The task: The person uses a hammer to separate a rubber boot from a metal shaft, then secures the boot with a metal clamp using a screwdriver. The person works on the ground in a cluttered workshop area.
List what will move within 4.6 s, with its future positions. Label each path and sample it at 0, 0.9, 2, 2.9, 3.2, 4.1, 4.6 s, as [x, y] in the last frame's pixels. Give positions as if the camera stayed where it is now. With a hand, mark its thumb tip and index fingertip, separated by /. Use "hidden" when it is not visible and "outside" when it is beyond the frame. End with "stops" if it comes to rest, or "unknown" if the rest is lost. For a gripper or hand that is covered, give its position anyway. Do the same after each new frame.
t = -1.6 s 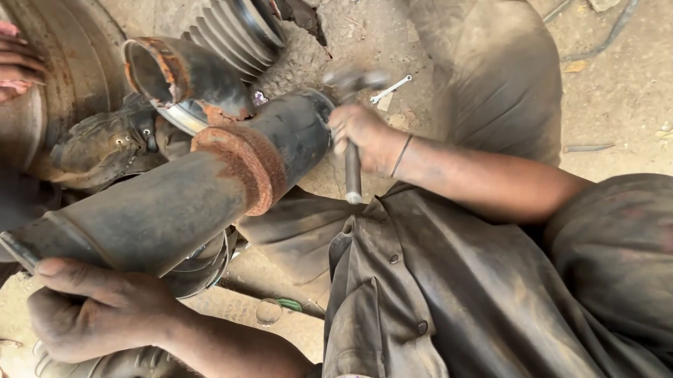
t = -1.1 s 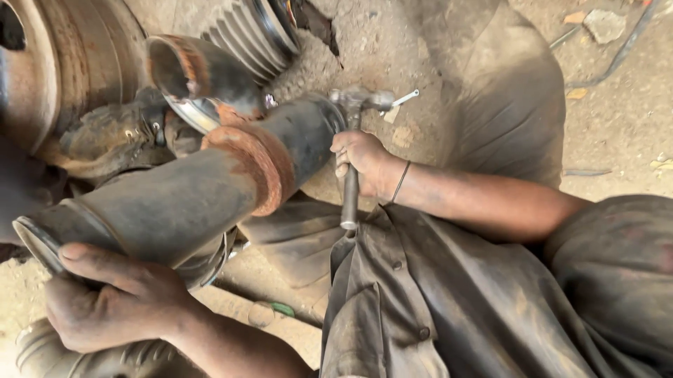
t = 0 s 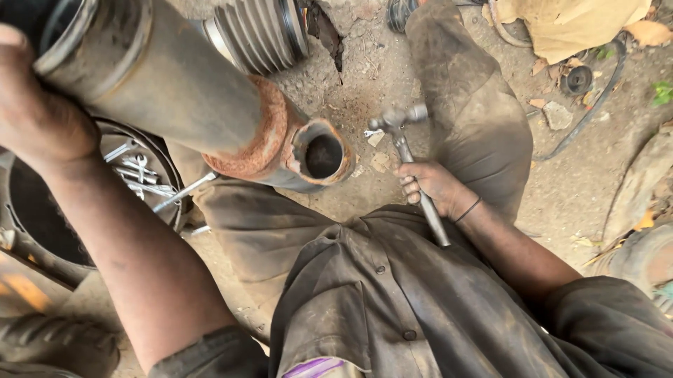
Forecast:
rusty metal pipe with side branch: [205, 105] [222, 115] [231, 105] [206, 175] [217, 160] [208, 154] [288, 96]
ball-peen hammer: [412, 168] [430, 144] [374, 187] [383, 155] stops
left hand: [13, 50]/[51, 57] [81, 54]/[94, 58] [71, 54]/[107, 119] [48, 247]/outside [54, 237]/[8, 169] [29, 210]/[16, 158] [169, 92]/[146, 84]
right hand: [398, 171]/[401, 171] [408, 168]/[410, 159] [376, 169]/[377, 152] [343, 161]/[324, 188] [358, 160]/[332, 179] [326, 172]/[321, 160] [389, 129]/[371, 129]

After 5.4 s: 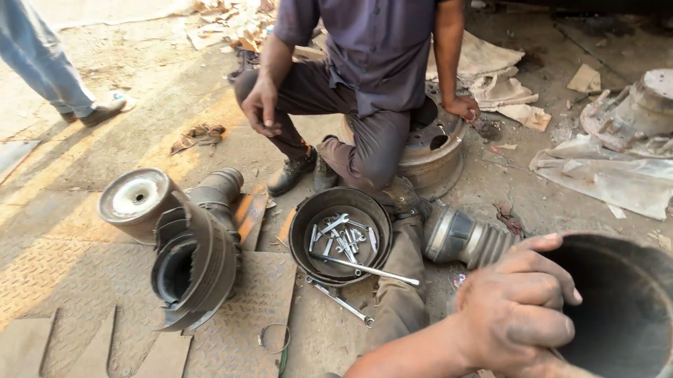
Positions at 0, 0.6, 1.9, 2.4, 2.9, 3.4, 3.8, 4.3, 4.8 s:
rusty metal pipe with side branch: [605, 305] [276, 270] hidden hidden hidden [273, 255] [273, 255] [273, 255] hidden
ribbed rubber boot with clamps: [471, 242] [471, 242] [471, 242] [471, 242] [471, 242] [471, 242] [471, 242] [466, 256] [491, 344]
left hand: [569, 374]/[536, 338] [271, 280]/[240, 305] unknown
right hand: [488, 299]/[465, 296] [382, 282]/[356, 283] [420, 259]/[425, 244] outside outside outside [498, 361]/[498, 362] [515, 352]/[514, 353] [581, 353]/[554, 352]

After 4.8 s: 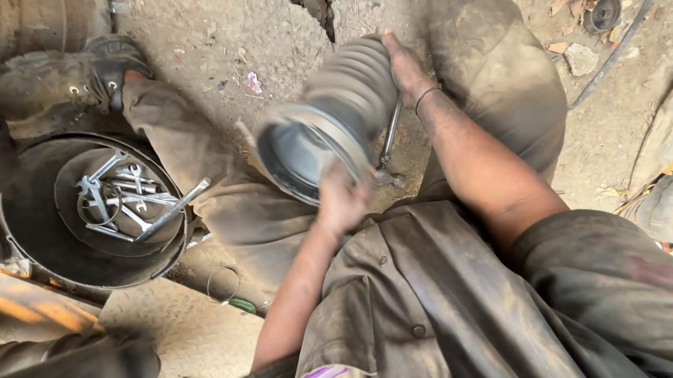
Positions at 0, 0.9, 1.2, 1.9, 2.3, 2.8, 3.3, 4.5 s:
ribbed rubber boot with clamps: [331, 116] [323, 103] [287, 98] [292, 101] [341, 89] [344, 82] [345, 77] [331, 84]
small open-ended spanner: [378, 93] [378, 93] [378, 93] [376, 89] [383, 79] [392, 63] [403, 44] hidden
left hand: [367, 166]/[364, 162] [287, 129]/[321, 110] [267, 120]/[296, 112] [286, 113]/[308, 108] [313, 96]/[335, 90] [308, 100]/[328, 90] [288, 127]/[305, 114] [199, 225]/[198, 225]
right hand: [389, 26]/[373, 44] [420, 9]/[378, 9] [381, 38]/[378, 49] [381, 102]/[379, 90] [389, 107]/[388, 99] [386, 115]/[382, 111] [414, 4]/[423, 7] [331, 140]/[317, 94]

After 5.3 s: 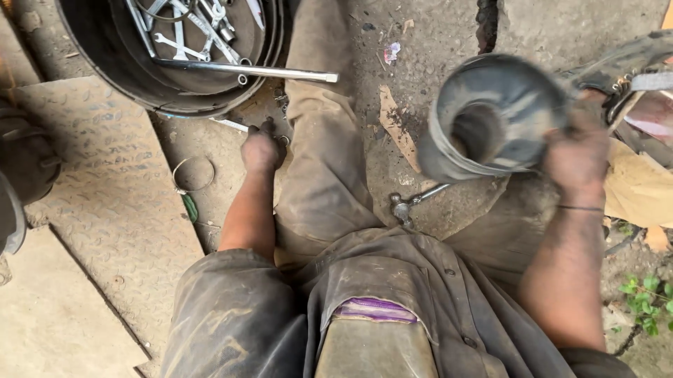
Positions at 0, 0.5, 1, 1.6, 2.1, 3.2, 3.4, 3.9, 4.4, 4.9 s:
ribbed rubber boot with clamps: [494, 121] [470, 131] [389, 136] [407, 133] [408, 128] [418, 148] [406, 138] [406, 137] [410, 135] [411, 134]
thick L-shaped socket wrench: hidden hidden hidden [508, 213] [508, 213] [604, 205] [631, 202] [421, 148] [428, 145] [403, 180]
left hand: [280, 136]/[271, 122] [279, 152]/[270, 145] [259, 104]/[258, 114] [420, 85]/[426, 106] [349, 134]/[359, 132] [391, 110]/[398, 118] [361, 90]/[373, 102] [358, 83]/[366, 95] [361, 80]/[363, 96] [359, 81]/[361, 99]
right hand: [550, 135]/[548, 109] [520, 136]/[524, 121] [422, 142]/[440, 137] [411, 159]/[435, 123] unknown

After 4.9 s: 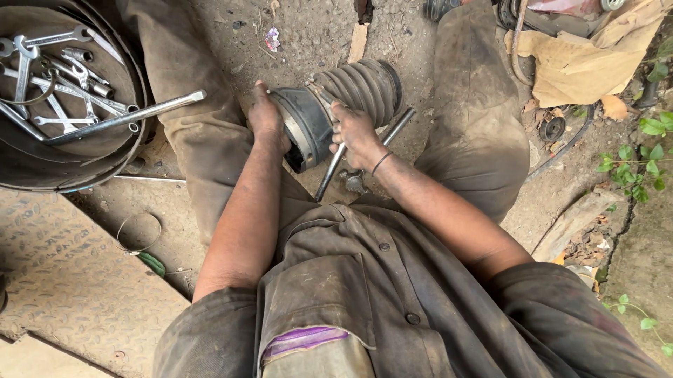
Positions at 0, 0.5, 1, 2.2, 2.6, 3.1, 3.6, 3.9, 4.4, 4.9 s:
ribbed rubber boot with clamps: [332, 108] [335, 114] [340, 116] [340, 91] [342, 99] [351, 90] [344, 91] [348, 95] [347, 91] [340, 93]
thick L-shaped socket wrench: [339, 155] [393, 101] [376, 120] [361, 81] [366, 88] [362, 88] [357, 86] [386, 56] [319, 78] [369, 77]
left hand: [256, 80]/[273, 95] [266, 73]/[277, 98] [269, 87]/[277, 101] [261, 55]/[276, 73] [291, 75]/[285, 88] [280, 69]/[291, 77] [283, 61]/[288, 73] [289, 71]/[285, 87] [260, 67]/[285, 58] [287, 75]/[291, 88]
right hand: [333, 107]/[335, 121] [364, 120]/[366, 103] [424, 52]/[432, 61] [349, 135]/[347, 113] [387, 98]/[376, 106] [265, 54]/[278, 40] [358, 131]/[371, 109] [396, 48]/[409, 60] [256, 126]/[262, 114] [405, 107]/[405, 103]

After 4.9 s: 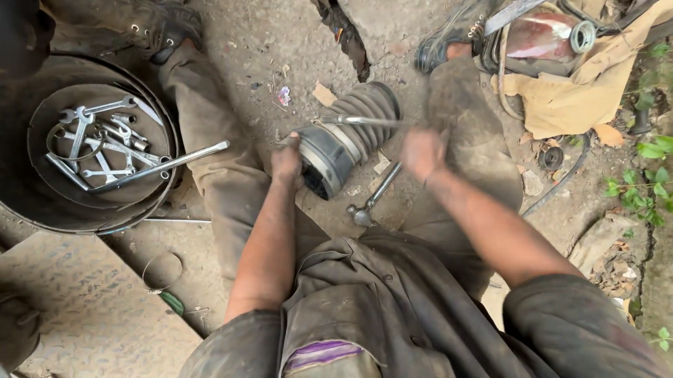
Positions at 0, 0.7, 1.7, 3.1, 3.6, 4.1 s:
thick L-shaped socket wrench: [370, 122] [356, 146] [332, 140] [397, 103] [373, 137] [386, 141]
left hand: [297, 125]/[301, 135] [301, 128]/[304, 139] [293, 129]/[302, 141] [318, 137]/[315, 144] [306, 125]/[304, 128] [323, 143]/[323, 149]
right hand: [405, 145]/[405, 142] [346, 206]/[349, 192] [300, 196]/[305, 174] [422, 35]/[416, 39] [370, 212]/[368, 211] [418, 122]/[406, 128]

